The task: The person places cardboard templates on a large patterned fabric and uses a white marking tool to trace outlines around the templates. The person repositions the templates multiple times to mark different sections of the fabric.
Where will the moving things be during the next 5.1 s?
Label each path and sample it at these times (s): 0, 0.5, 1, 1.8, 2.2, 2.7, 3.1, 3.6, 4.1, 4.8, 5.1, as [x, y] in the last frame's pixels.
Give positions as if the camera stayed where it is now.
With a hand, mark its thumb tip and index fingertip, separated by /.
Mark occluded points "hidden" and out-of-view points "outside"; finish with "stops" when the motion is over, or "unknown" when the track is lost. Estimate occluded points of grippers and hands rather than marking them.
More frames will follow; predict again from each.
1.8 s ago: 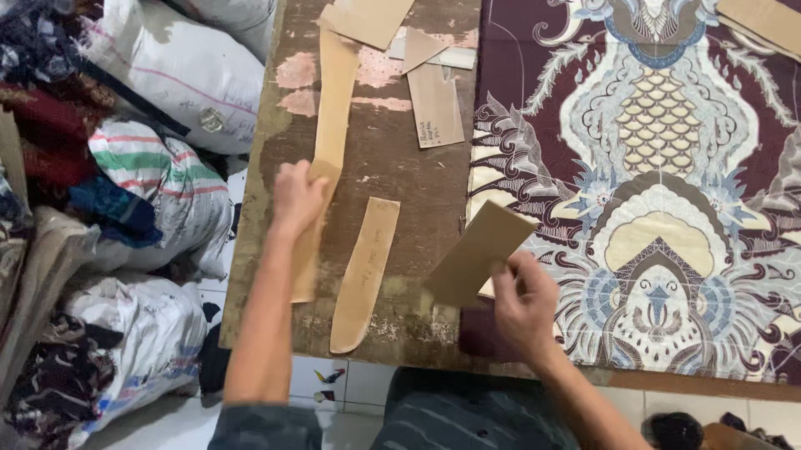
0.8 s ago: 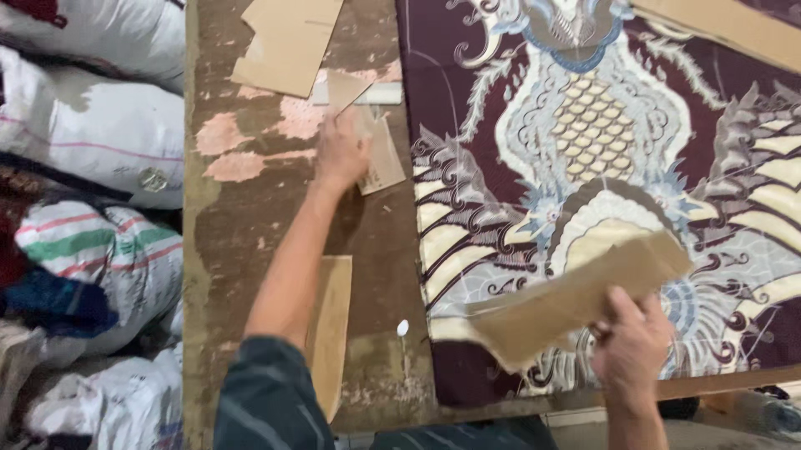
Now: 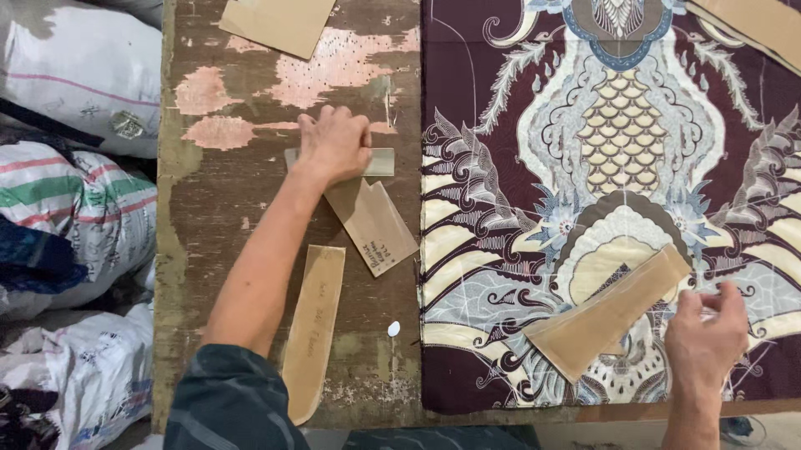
small triangular cardboard template: [343, 198] [325, 206] [345, 241] stops
white rectangular strip template: [344, 161] [348, 149] [381, 121] [423, 101] [430, 105] [429, 100] [427, 101] [424, 110] stops
white tailor's chalk: hidden [494, 225] [451, 189] [469, 157] [484, 153] [534, 134] [495, 90] [465, 55] [430, 80] [433, 75] [432, 82]
left hand: [363, 157]/[361, 139] [353, 159]/[353, 158] [401, 94]/[400, 89] [440, 132]/[439, 109] [443, 134]/[443, 104] [445, 146]/[439, 105] [451, 150]/[443, 105] [447, 164]/[440, 117] [450, 163]/[440, 119] [454, 159]/[445, 112] [455, 161]/[446, 107]
right hand: [685, 296]/[716, 283] [475, 216]/[475, 201] [424, 180]/[419, 178] [447, 151]/[450, 141] [481, 147]/[485, 143] [524, 126]/[531, 119] [493, 90]/[495, 75] [467, 56]/[460, 42] [438, 75]/[428, 70] [444, 66]/[433, 64] [444, 72]/[432, 74]

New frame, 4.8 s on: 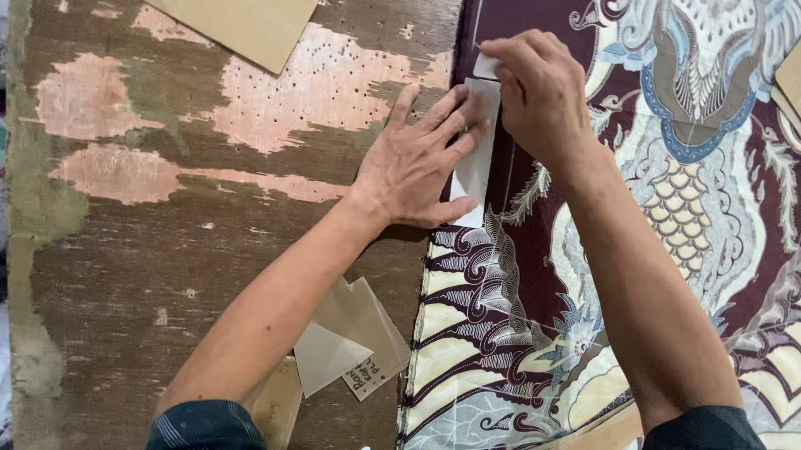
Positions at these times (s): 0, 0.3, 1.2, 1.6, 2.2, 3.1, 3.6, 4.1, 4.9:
white rectangular strip template: [476, 153] [475, 155] [475, 161] [474, 162] [473, 158] [474, 165] [487, 158] [474, 158] [367, 159]
large cardboard yoke template: [244, 27] [244, 27] [244, 27] [244, 27] [244, 27] [244, 27] [244, 27] [244, 27] outside
white tailor's chalk: [486, 66] [477, 73] [498, 159] [475, 238] [450, 231] [473, 110] [476, 193] [508, 234] hidden
left hand: [471, 201]/[477, 122] [472, 204]/[482, 118] [459, 211]/[477, 127] [463, 211]/[476, 125] [462, 211]/[471, 124] [486, 245]/[481, 209] [545, 256]/[522, 194] [530, 265]/[494, 205] outside
right hand: [506, 58]/[493, 50] [501, 66]/[484, 62] [504, 147]/[507, 171] [488, 242]/[478, 224] [480, 240]/[463, 231] [480, 95]/[476, 86] [487, 186]/[490, 182] [522, 231]/[516, 205] [555, 429]/[543, 415]

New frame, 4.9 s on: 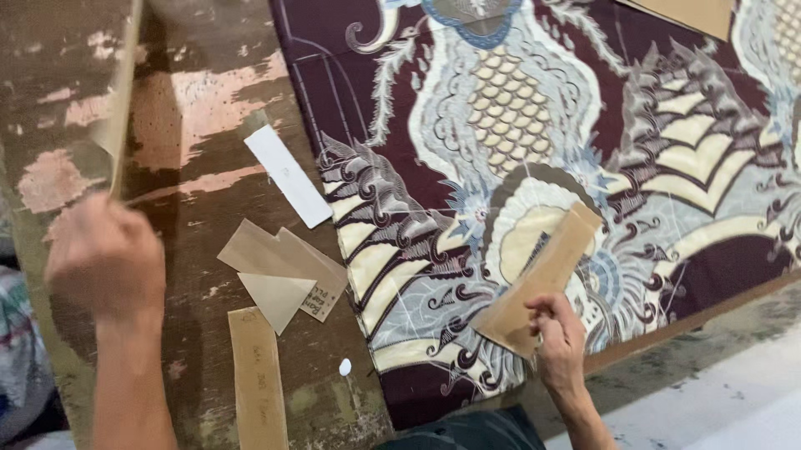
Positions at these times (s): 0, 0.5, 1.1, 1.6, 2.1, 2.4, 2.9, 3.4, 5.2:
short rectangular cardboard template: [526, 312] [526, 312] [526, 312] [526, 312] [526, 312] [526, 312] [510, 284] [573, 228] hidden
long flared cardboard collar template: [543, 278] [543, 278] [543, 278] [543, 278] [543, 278] [543, 278] [608, 290] [727, 283] hidden
cardboard strip template with rounded end: [258, 387] [258, 387] [258, 387] [266, 380] [304, 375] [318, 347] [264, 376] [224, 300] [224, 300]
small triangular cardboard template: [275, 297] [275, 297] [275, 297] [279, 280] [277, 281] [320, 271] [344, 275] [322, 211] [322, 211]
large cardboard yoke template: [125, 106] [461, 301] [711, 293] [614, 265] [434, 353] [421, 313] stops
left hand: [116, 205]/[117, 209] [484, 442]/[478, 410] [378, 317]/[344, 315] [321, 324]/[279, 318] [321, 341]/[315, 311] [360, 314]/[336, 301] [400, 302]/[367, 281] [601, 299]/[592, 281] [524, 279]/[520, 266]
right hand: [539, 309]/[527, 304] [483, 336]/[471, 318] [698, 343]/[715, 323] [626, 302]/[626, 286] [476, 372]/[461, 341] [514, 327]/[519, 306] [636, 260]/[655, 233] [736, 318]/[721, 315] [624, 374]/[621, 388]

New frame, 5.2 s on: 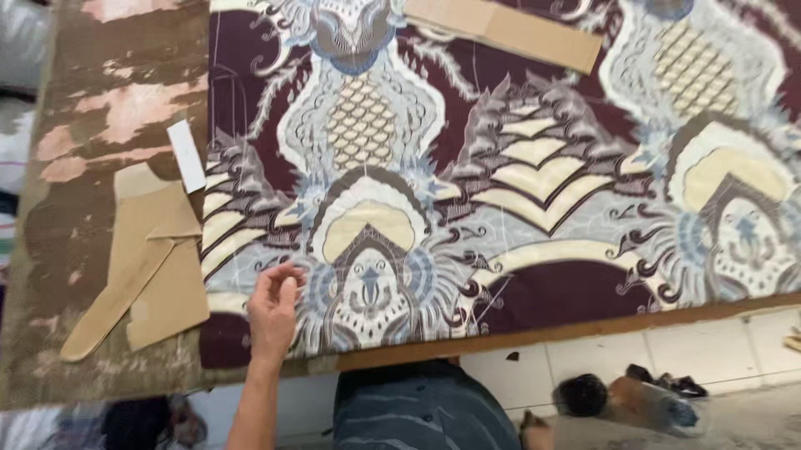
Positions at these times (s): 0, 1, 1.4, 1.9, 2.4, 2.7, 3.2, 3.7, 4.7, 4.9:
cardboard strip template with rounded end: [118, 300] [118, 300] [104, 382] [121, 376] [126, 446] [147, 418] [150, 437] [167, 414] [218, 344] [218, 344]
small triangular cardboard template: [175, 225] [175, 225] [175, 225] [167, 269] [165, 223] [174, 235] [129, 276] [250, 256] [539, 206] [539, 206]
notched cardboard template with handwriting: [154, 297] [154, 297] [154, 297] [154, 297] [154, 297] [154, 297] hidden hidden [355, 275] [356, 287]
white rectangular strip template: [185, 156] [185, 156] [185, 156] [185, 156] [169, 194] [179, 207] [134, 284] [128, 235] hidden hidden
large cardboard yoke template: [156, 260] [156, 260] [156, 260] [141, 328] [135, 367] [160, 352] [142, 366] [32, 376] [267, 212] [262, 228]
left hand: [290, 278]/[293, 268] [164, 291]/[123, 291] [143, 310]/[88, 322] [104, 345]/[84, 355] [79, 400]/[89, 384] [112, 377]/[100, 378] [101, 392]/[90, 393] [18, 366]/[6, 372] [321, 258]/[289, 227] [349, 278]/[313, 239]
right hand: [522, 390]/[519, 405] [400, 267]/[396, 254] [232, 284]/[224, 274] [177, 255]/[173, 249] [176, 233]/[174, 216] [179, 232]/[187, 203] [160, 284]/[165, 262] [140, 259]/[149, 240] [419, 108]/[427, 97] [408, 92]/[405, 70]

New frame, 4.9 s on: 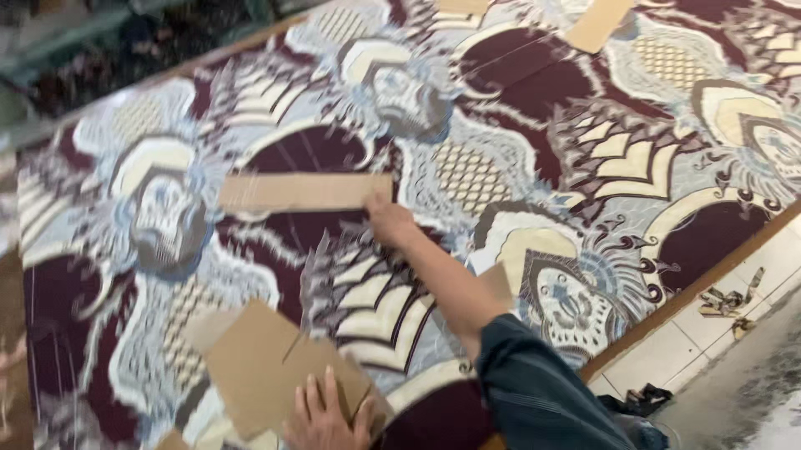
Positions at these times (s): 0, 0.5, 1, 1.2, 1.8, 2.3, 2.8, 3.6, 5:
notched cardboard template with handwriting: [373, 406] [372, 381] [370, 358] [370, 350] [378, 373] [417, 348] [413, 319] [366, 224] [374, 229]
large cardboard yoke template: [273, 369] [276, 401] stops
long rectangular cardboard template: [307, 193] [312, 199] [359, 182] [541, 121] [508, 163] stops
right hand: [380, 216]/[373, 200] [361, 226]/[357, 222] [389, 195]/[394, 192] [567, 156]/[571, 151] [453, 322]/[448, 315] [440, 301]/[424, 337] [449, 307]/[435, 299] [403, 237]/[400, 233] [405, 240]/[402, 226]

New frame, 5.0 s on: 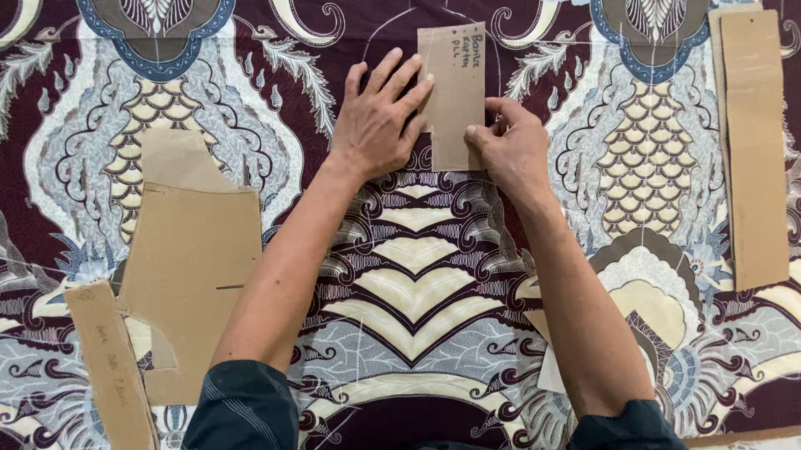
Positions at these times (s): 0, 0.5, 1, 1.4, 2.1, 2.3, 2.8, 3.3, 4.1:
notched cardboard template with handwriting: [453, 96] [460, 99] [501, 240] [639, 388] outside [647, 441] [626, 392] [711, 417] outside
left hand: [420, 122]/[425, 79] [415, 118]/[406, 89] [462, 261]/[460, 243] [587, 385]/[589, 375] outside outside/[630, 436] [628, 421]/[612, 388] [729, 438]/[691, 405] outside
right hand: [473, 132]/[479, 107] [477, 143]/[474, 132] [526, 338]/[524, 318] outside outside outside outside outside outside

